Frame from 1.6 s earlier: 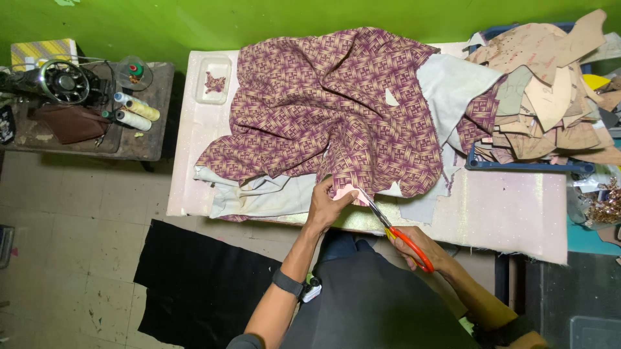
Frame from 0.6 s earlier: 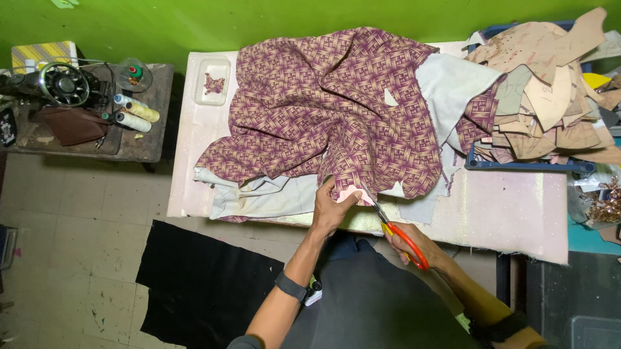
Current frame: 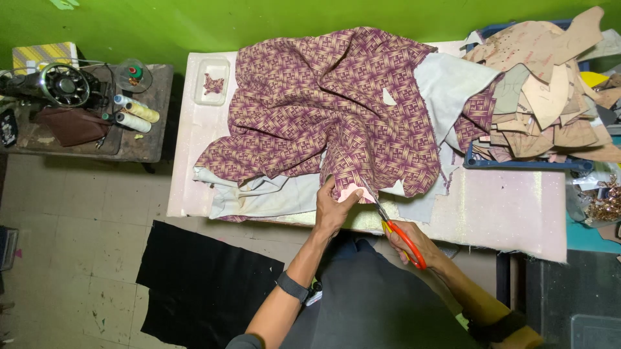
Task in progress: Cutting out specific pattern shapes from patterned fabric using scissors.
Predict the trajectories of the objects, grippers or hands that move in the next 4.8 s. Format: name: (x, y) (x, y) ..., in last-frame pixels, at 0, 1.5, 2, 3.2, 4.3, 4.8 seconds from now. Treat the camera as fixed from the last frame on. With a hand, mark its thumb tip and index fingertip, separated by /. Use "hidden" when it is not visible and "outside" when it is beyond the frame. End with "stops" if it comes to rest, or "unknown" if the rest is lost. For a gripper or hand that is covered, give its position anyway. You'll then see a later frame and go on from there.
pink pattern template with fabric piece: (355, 191) (355, 193) (353, 200) (354, 205) (363, 207) (366, 205)
left hand: (362, 192)/(356, 180) (362, 198)/(348, 173) (356, 203)/(341, 170) (351, 204)/(340, 169) (360, 206)/(344, 172) (361, 203)/(347, 170)
right hand: (389, 232)/(395, 244) (404, 232)/(398, 244) (395, 236)/(403, 243) (395, 244)/(400, 243) (398, 242)/(397, 242) (403, 239)/(396, 238)

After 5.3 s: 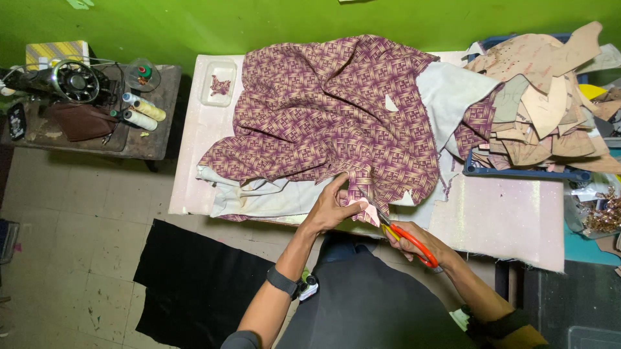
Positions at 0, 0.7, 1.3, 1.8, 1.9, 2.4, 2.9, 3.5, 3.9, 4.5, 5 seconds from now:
orange and yellow handled scissors: (395, 229) (394, 228) (399, 229) (398, 225) (398, 223) (381, 206) (369, 197) (366, 195) (364, 192) (363, 186) (357, 183)
large purple patterned fabric: (337, 122) (337, 122) (336, 121) (330, 121) (329, 119) (314, 112) (302, 107) (299, 108) (298, 106) (301, 105) (304, 106)
pink pattern template with fabric piece: (368, 209) (368, 208) (361, 213) (351, 213) (348, 211) (331, 189) (314, 173) (314, 174) (312, 172) (316, 159) (316, 155)
left hand: (364, 206)/(354, 173) (364, 205)/(352, 171) (360, 209)/(361, 176) (352, 209)/(359, 175) (350, 208)/(359, 173) (330, 188)/(343, 155) (312, 175)/(334, 143) (313, 173)/(338, 144) (311, 171)/(336, 141) (313, 159)/(330, 134) (312, 150)/(310, 124)
right hand: (398, 244)/(396, 243) (401, 239)/(400, 242) (402, 244)/(404, 244) (404, 247)/(415, 238) (404, 246)/(412, 235) (384, 227)/(399, 216) (373, 214)/(375, 203) (370, 206)/(378, 209) (370, 198)/(367, 203) (362, 203)/(373, 203) (355, 196)/(366, 199)

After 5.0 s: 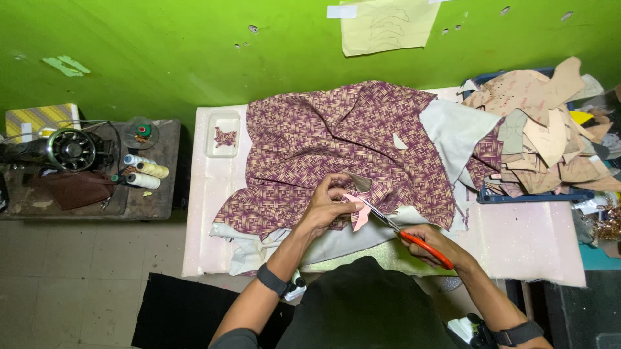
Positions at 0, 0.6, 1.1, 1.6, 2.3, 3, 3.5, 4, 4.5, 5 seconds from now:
orange and yellow handled scissors: (403, 234) (398, 230) (395, 232) (396, 231) (394, 229) (393, 224) (393, 224) (394, 224) (396, 225) (400, 229)
right hand: (405, 248)/(413, 250) (398, 248)/(409, 249) (403, 246)/(404, 249) (399, 248)/(403, 246) (406, 247)/(399, 244) (403, 242)/(397, 241) (402, 240)/(396, 239) (407, 241)/(397, 243) (406, 243)/(402, 242) (405, 247)/(408, 243)

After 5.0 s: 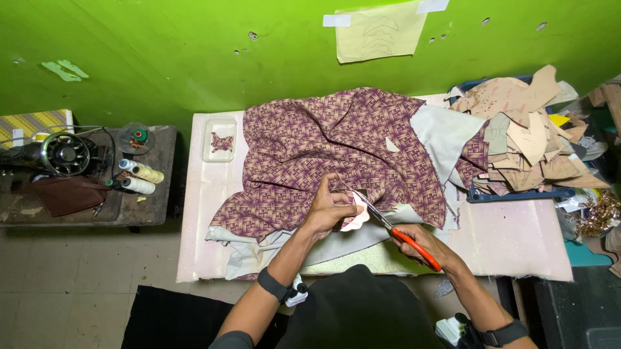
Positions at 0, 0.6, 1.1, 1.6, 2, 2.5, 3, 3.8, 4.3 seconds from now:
pink pattern template with fabric piece: (360, 213) (359, 215) (358, 218) (361, 217) (362, 217) (363, 218) (361, 221) (358, 226) (357, 220)
left hand: (359, 209)/(343, 177) (358, 208)/(350, 193) (359, 215)/(349, 181) (362, 214)/(350, 179) (364, 214)/(352, 180) (363, 213)/(350, 180) (362, 215)/(351, 180) (361, 223)/(352, 180) (360, 219)/(347, 170)

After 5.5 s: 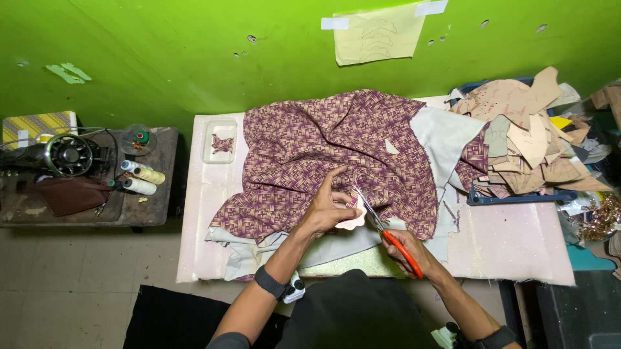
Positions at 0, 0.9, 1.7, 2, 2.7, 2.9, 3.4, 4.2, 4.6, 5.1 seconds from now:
orange and yellow handled scissors: (386, 234) (390, 237) (393, 241) (391, 243) (404, 197) (393, 203) (453, 189) (519, 186) (555, 182) (582, 184)
pink pattern template with fabric piece: (356, 218) (350, 225) (344, 229) (341, 230) (363, 218) (362, 222) (385, 195) (442, 184) (469, 177) (497, 173)
left hand: (359, 214)/(344, 167) (355, 226)/(350, 169) (346, 230)/(347, 173) (343, 231)/(349, 175) (367, 223)/(364, 154) (366, 226)/(368, 154) (381, 214)/(387, 192) (441, 197)/(440, 188) (471, 198)/(462, 187) (500, 199)/(488, 187)
right hand: (391, 249)/(392, 252) (391, 255)/(399, 253) (396, 260)/(402, 257) (390, 263)/(401, 257) (380, 216)/(385, 204) (375, 219)/(384, 216) (409, 202)/(429, 202) (464, 206)/(488, 202) (495, 200)/(516, 197) (516, 201)/(542, 199)

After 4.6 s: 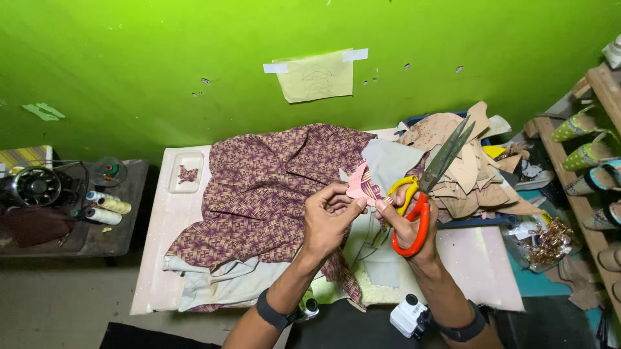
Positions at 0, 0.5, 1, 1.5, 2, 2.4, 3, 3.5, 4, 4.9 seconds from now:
orange and yellow handled scissors: (424, 187) (442, 188) (425, 210) (447, 193) (433, 190) (434, 190) (394, 218) (388, 223) (386, 222) (392, 225)
pink pattern template with fabric piece: (362, 185) (382, 181) (352, 169) (364, 179) (363, 182) (369, 182) (351, 165) (352, 164) (354, 164) (357, 162)
left hand: (363, 202)/(359, 194) (384, 202)/(377, 193) (362, 188)/(358, 179) (370, 197)/(365, 185) (368, 200)/(363, 187) (375, 198)/(367, 187) (364, 183)/(351, 175) (364, 181)/(351, 176) stops
right hand: (383, 204)/(398, 201) (399, 204)/(417, 202) (400, 223)/(406, 225) (394, 208)/(412, 203) (383, 204)/(402, 200) (386, 204)/(406, 201) (381, 238)/(383, 231) (377, 245)/(381, 240) (381, 245)/(384, 242) (389, 253)/(395, 245)

